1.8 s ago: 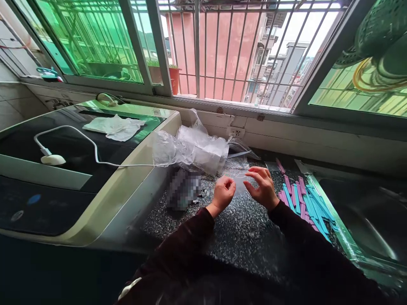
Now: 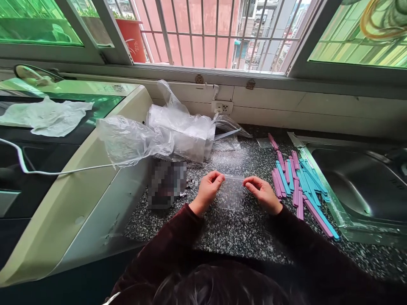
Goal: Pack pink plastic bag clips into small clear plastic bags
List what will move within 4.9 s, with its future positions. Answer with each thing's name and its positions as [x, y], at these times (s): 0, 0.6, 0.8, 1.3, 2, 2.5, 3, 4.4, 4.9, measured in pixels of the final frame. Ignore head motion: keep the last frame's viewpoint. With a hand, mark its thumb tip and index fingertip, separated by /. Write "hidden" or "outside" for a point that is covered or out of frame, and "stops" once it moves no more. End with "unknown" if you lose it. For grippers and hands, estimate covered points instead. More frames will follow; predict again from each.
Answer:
small clear plastic bag: [231, 193] [232, 194] [234, 197] [233, 196] [234, 198] [234, 200] [235, 202] [239, 194] [232, 191]
left hand: [226, 175]/[224, 182] [227, 175]/[224, 182] [233, 180]/[228, 186] [233, 181]/[228, 187] [234, 184]/[229, 187] [234, 186]/[229, 189] [236, 187]/[231, 191] [235, 186]/[231, 189] [233, 184]/[230, 186]
right hand: [243, 185]/[242, 185] [241, 188]/[241, 190] [242, 187]/[245, 192] [242, 187]/[244, 192] [242, 188]/[243, 191] [242, 188]/[244, 191] [241, 189]/[242, 191] [254, 187]/[254, 187] [295, 213]/[303, 219]

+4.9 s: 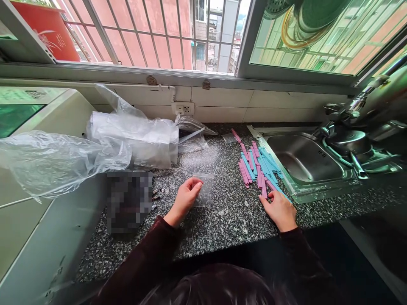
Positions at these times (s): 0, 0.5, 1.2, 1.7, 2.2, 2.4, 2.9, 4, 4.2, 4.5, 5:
small clear plastic bag: [203, 190] [203, 189] [200, 190] [196, 189] [195, 190] [196, 191] [200, 195] stops
pink plastic bag clip: [263, 186] [271, 181] [202, 176] [203, 179] [202, 180] stops
left hand: [203, 183]/[202, 185] [202, 181]/[203, 183] [200, 179]/[200, 184] [197, 181]/[197, 184] [186, 171]/[194, 188] [186, 172]/[195, 187] [189, 171]/[197, 184] [197, 175]/[201, 189] stops
right hand: [261, 194]/[268, 197] [272, 189]/[275, 193] [214, 181]/[216, 181] [215, 182]/[215, 182] [214, 183]/[214, 183] [214, 184]/[213, 183] [209, 186]/[209, 180] [209, 186]/[207, 184] stops

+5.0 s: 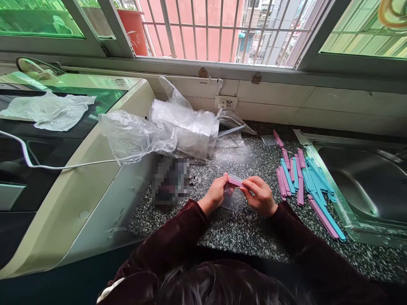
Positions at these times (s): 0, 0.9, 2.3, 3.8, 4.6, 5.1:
small clear plastic bag: [232, 195] [233, 195] [229, 187] [228, 191] [233, 193] [233, 194]
pink plastic bag clip: [235, 181] [236, 180] [248, 179] [253, 178] [261, 179] [263, 183]
left hand: [229, 170]/[233, 184] [230, 170]/[233, 185] [222, 164]/[225, 177] [213, 170]/[222, 179] [220, 173]/[229, 184] [221, 174]/[228, 185]
right hand: [242, 187]/[240, 184] [243, 185]/[242, 183] [261, 180]/[261, 180] [275, 179]/[269, 175] [268, 181]/[265, 176] [256, 186]/[258, 178]

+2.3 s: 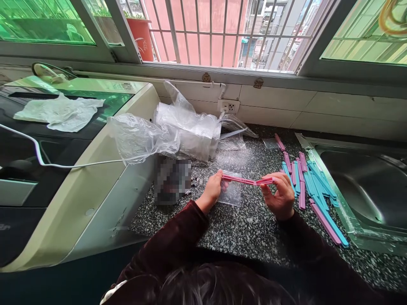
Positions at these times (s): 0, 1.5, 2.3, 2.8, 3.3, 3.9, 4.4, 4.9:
small clear plastic bag: [230, 189] [229, 193] [234, 195] [234, 196] [232, 195] [239, 189] [240, 194] [239, 189]
pink plastic bag clip: [249, 181] [254, 180] [262, 182] [264, 185] [264, 186] [272, 180] [266, 184] [261, 187]
left hand: [223, 166]/[226, 179] [214, 172]/[223, 181] [222, 175]/[230, 186] [222, 176]/[229, 187] [221, 174]/[228, 184] [237, 182]/[237, 183] [238, 183]/[240, 184] [238, 180]/[236, 185]
right hand: [262, 183]/[262, 182] [276, 182]/[270, 178] [269, 184]/[266, 179] [258, 189]/[259, 181] [256, 189]/[257, 185] [264, 179]/[267, 177] [259, 184]/[261, 182] [255, 188]/[258, 185]

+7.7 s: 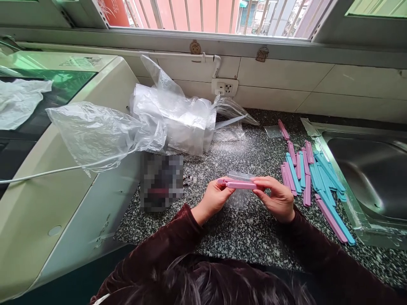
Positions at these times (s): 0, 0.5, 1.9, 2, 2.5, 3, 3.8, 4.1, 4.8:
pink plastic bag clip: [240, 185] [241, 185] [241, 182] [241, 182] [244, 187] [242, 187] [248, 177] [245, 179] [239, 178]
left hand: [241, 186]/[238, 187] [242, 186]/[238, 187] [234, 179]/[229, 187] [233, 178]/[230, 185] [239, 182]/[236, 187] [238, 182]/[235, 186] [244, 190]/[237, 196] [244, 190]/[237, 191] [234, 174]/[229, 175]
right hand: [254, 189]/[253, 184] [254, 189]/[254, 185] [252, 190]/[253, 186] [252, 191]/[253, 185] [254, 183]/[252, 187] [253, 185]/[252, 189] [260, 182]/[259, 184] [256, 184]/[255, 186] [247, 185]/[250, 179]

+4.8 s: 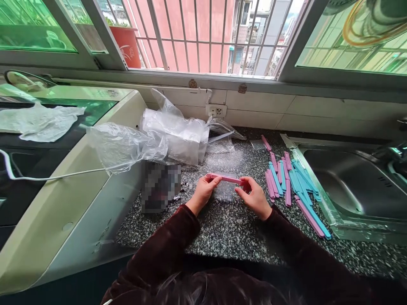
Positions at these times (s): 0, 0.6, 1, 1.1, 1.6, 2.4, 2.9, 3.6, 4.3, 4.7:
small clear plastic bag: [225, 187] [255, 152] [255, 145] stops
pink plastic bag clip: [226, 179] [263, 145] stops
large crumpled clear plastic bag: [125, 147] [125, 147] [125, 147] [125, 147] [125, 147] [141, 139] [208, 180] [232, 220] [237, 224] [243, 209]
left hand: [223, 177]/[220, 179] [252, 150]/[248, 147] [255, 151]/[254, 145] [253, 151]/[253, 146] [244, 153]/[244, 149] [159, 165]/[153, 158] [182, 174]/[181, 172] [186, 230]/[179, 241] [198, 191]/[202, 184] [203, 186]/[198, 183]
right hand: [235, 188]/[238, 183] [266, 153]/[267, 154] [263, 146]/[266, 147] [263, 146]/[266, 147] [253, 137]/[255, 139] [181, 142]/[184, 145] [250, 181]/[249, 182] [285, 232]/[283, 229] [261, 185]/[263, 186] [263, 172]/[261, 173]

